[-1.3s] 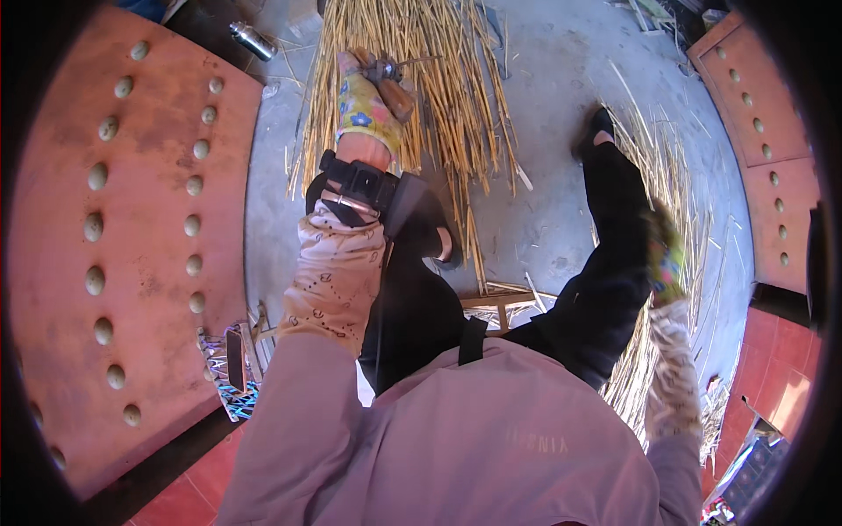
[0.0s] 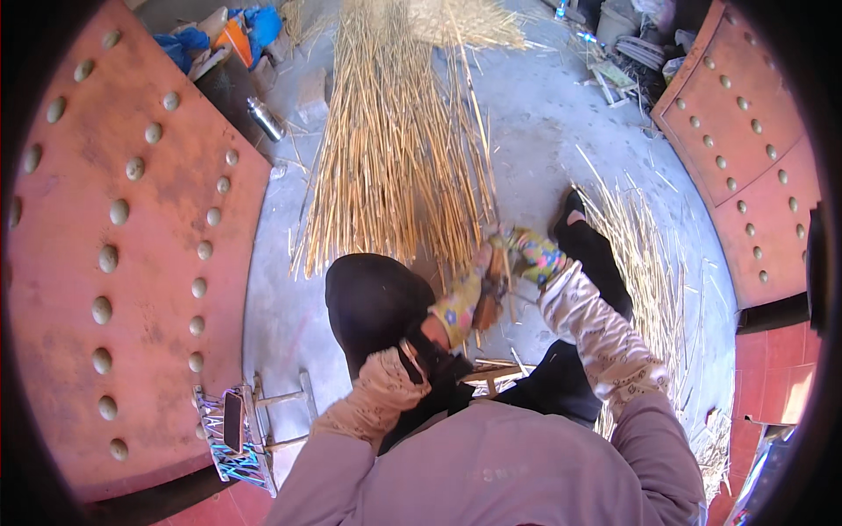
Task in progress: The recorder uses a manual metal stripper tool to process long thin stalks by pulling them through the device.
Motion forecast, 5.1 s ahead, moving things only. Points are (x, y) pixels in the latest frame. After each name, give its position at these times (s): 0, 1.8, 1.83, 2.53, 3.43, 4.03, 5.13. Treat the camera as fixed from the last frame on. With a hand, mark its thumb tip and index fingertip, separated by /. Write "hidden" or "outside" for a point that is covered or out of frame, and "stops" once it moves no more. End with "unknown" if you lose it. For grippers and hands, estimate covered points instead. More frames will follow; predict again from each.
wood and metal stalk stripper tool: (493, 287) (520, 251) (502, 244) (473, 177) (446, 199) (451, 220) (382, 182)
long thin stalk: (482, 138) (523, 160) (498, 153) (414, 122) (426, 195) (483, 264) hidden
left hand: (477, 255)/(493, 273) (496, 201)/(511, 238) (486, 195)/(504, 230) (447, 174)/(466, 184) (438, 213)/(449, 214) (430, 220)/(451, 229) (346, 164)/(380, 178)
right hand: (498, 242)/(489, 231) (544, 165)/(524, 158) (542, 166)/(523, 158) (579, 346)/(572, 357) (603, 398)/(587, 406) (600, 393)/(591, 398) (512, 254)/(501, 244)

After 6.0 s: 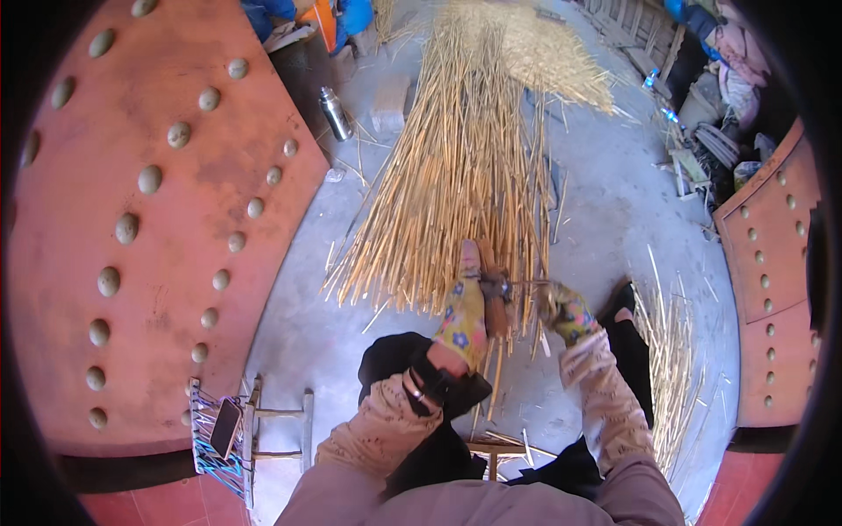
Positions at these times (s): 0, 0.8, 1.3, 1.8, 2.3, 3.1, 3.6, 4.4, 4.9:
wood and metal stalk stripper tool: (495, 287) (635, 422) (683, 465) (554, 448) (549, 460) (544, 465) (532, 464) (528, 467) (515, 458)
long thin stalk with a bent end: (545, 197) (626, 360) (746, 355) (704, 303) (658, 333) (661, 335) (639, 369) (655, 377) (668, 337)
left hand: (480, 263)/(500, 277) (652, 391)/(644, 409) (696, 440)/(705, 440) (573, 417)/(564, 442) (565, 427)/(557, 450) (559, 429)/(550, 452) (548, 427)/(546, 445) (543, 443)/(547, 451) (529, 422)/(545, 435)
right hand: (551, 296)/(540, 288) outside outside (693, 313)/(675, 320) (643, 350)/(625, 356) (636, 366)/(619, 375) (699, 296)/(682, 294) (715, 308)/(704, 307) (730, 290)/(719, 284)

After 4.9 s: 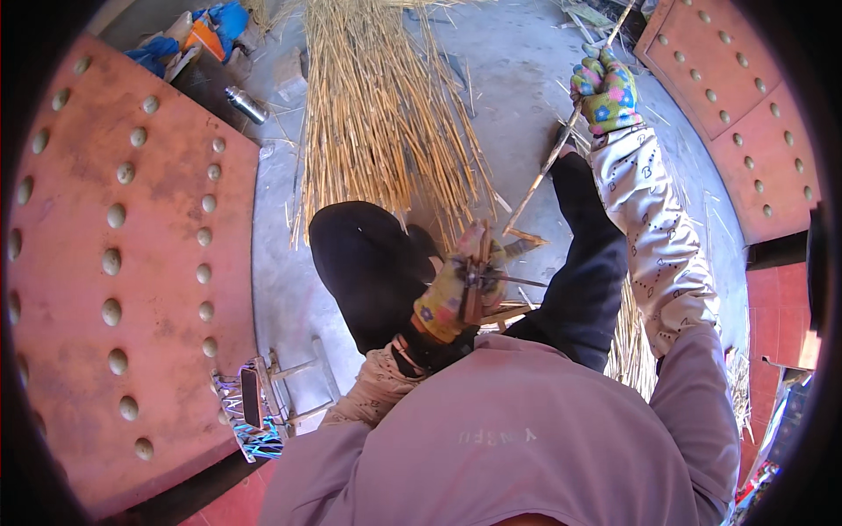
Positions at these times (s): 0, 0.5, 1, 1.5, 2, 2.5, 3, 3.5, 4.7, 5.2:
wood and metal stalk stripper tool: (479, 275) (509, 307) (459, 270) (516, 307) (492, 297) (459, 247) (434, 74) (516, 121) (528, 259) (524, 259)
long thin stalk with a bent end: (574, 118) (561, 143) (538, 171) (546, 147) (556, 153) (560, 160) (490, 124) (592, 177) (567, 114) (554, 123)
left hand: (470, 231)/(496, 241) (532, 300)/(529, 288) (488, 239)/(488, 228) (536, 299)/(530, 281) (514, 294)/(512, 277) (466, 213)/(468, 210) (435, 39)/(441, 46) (518, 89)/(514, 106) (515, 212)/(535, 247) (518, 207)/(539, 239)
right hand: (608, 54)/(591, 53) (560, 74)/(552, 78) (525, 102)/(510, 108) (543, 85)/(531, 89) unknown

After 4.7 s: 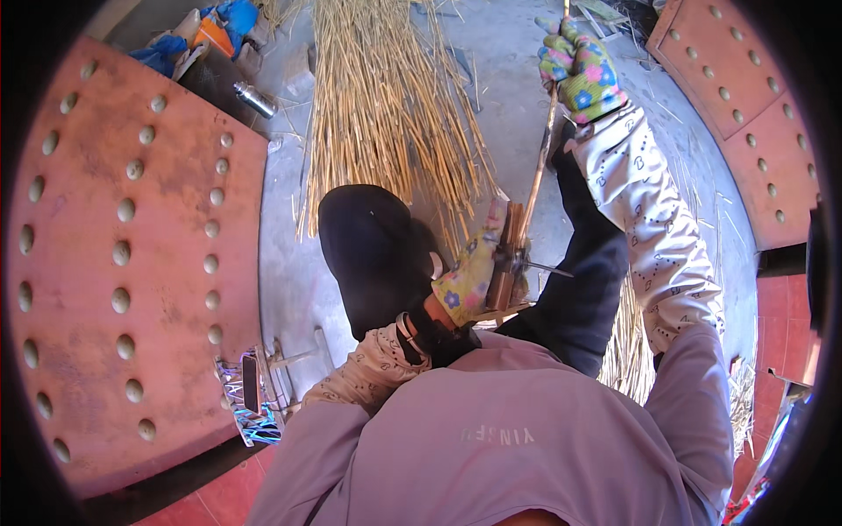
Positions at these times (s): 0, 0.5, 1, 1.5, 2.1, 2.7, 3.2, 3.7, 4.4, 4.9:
wood and metal stalk stripper tool: (509, 259) (504, 259) (511, 241) (507, 133) (472, 107) (456, 123) (511, 167) (569, 203) (339, 104) (402, 120)
long thin stalk with a bent end: (554, 105) (541, 116) (527, 121) (477, 78) (487, 134) (456, 136) (453, 108) (526, 134) hidden hidden
left hand: (496, 210)/(519, 247) (498, 205)/(522, 239) (501, 181)/(517, 232) (478, 100)/(507, 129) (448, 121)/(468, 129) (437, 134)/(457, 139) (480, 152)/(499, 157) (538, 170)/(554, 191) (310, 101)/(328, 105) (362, 96)/(391, 110)
right hand: (566, 23)/(543, 24) (553, 50)/(534, 50) (531, 49)/(522, 54) (567, 150)/(555, 145) (627, 380)/(622, 385) (599, 326)/(599, 325) (566, 253)/(552, 258) (597, 277)/(583, 272) (679, 344)/(674, 339) (539, 141)/(533, 137)

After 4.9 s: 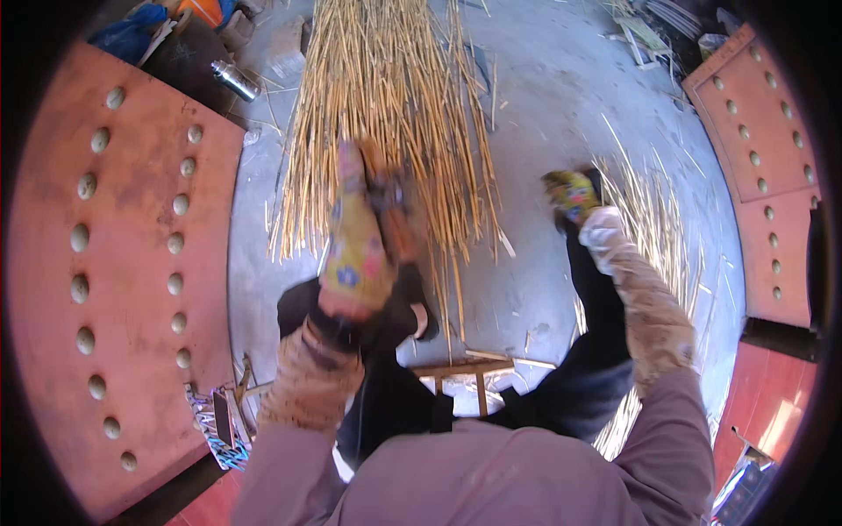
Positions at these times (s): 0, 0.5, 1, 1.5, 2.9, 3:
wood and metal stalk stripper tool: (389, 201) (378, 227) (453, 265) (538, 326) (529, 433) (528, 428)
long thin stalk: hidden (471, 111) (461, 159) (557, 378) (706, 274) (703, 274)
left hand: (331, 158)/(374, 179) (336, 179)/(389, 206) (435, 222)/(459, 252) (526, 287)/(546, 306) (551, 397)/(550, 414) (548, 389)/(548, 409)
right hand: (548, 190)/(541, 181) (491, 217)/(489, 206) (497, 348)/(479, 340) (561, 383)/(547, 374) (696, 253)/(672, 266) (685, 264)/(662, 283)

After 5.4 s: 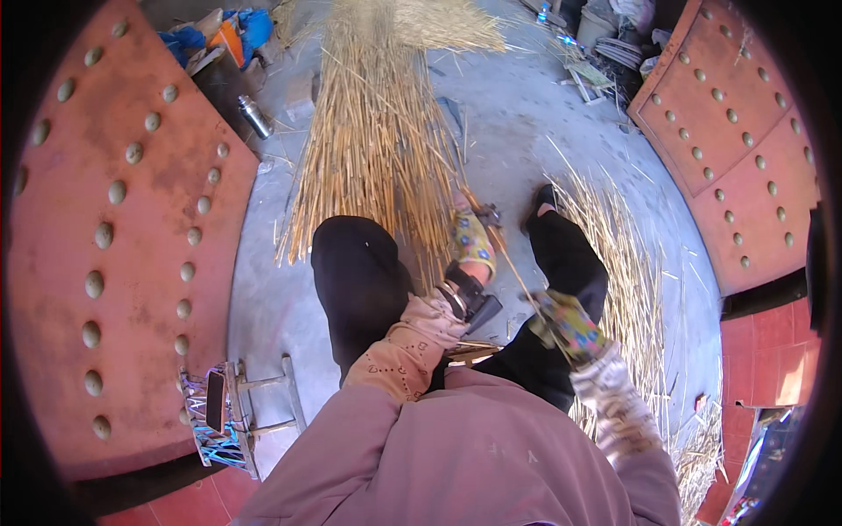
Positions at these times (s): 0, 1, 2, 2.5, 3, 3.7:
wood and metal stalk stripper tool: (487, 216) (414, 157) (453, 196) (471, 216) (567, 305) (521, 308)
long thin stalk: (474, 204) (508, 259) hidden hidden hidden hidden
long thin stalk: hidden hidden (483, 163) (488, 158) (560, 263) (709, 157)
left hand: (472, 214)/(475, 209) (382, 142)/(405, 150) (432, 174)/(457, 194) (461, 191)/(480, 211) (570, 274)/(579, 292) (526, 278)/(531, 301)
right hand: (551, 303)/(534, 305) (588, 401)/(580, 397) (496, 244)/(499, 243) (520, 238)/(504, 230) (555, 306)/(544, 293) (765, 230)/(724, 188)

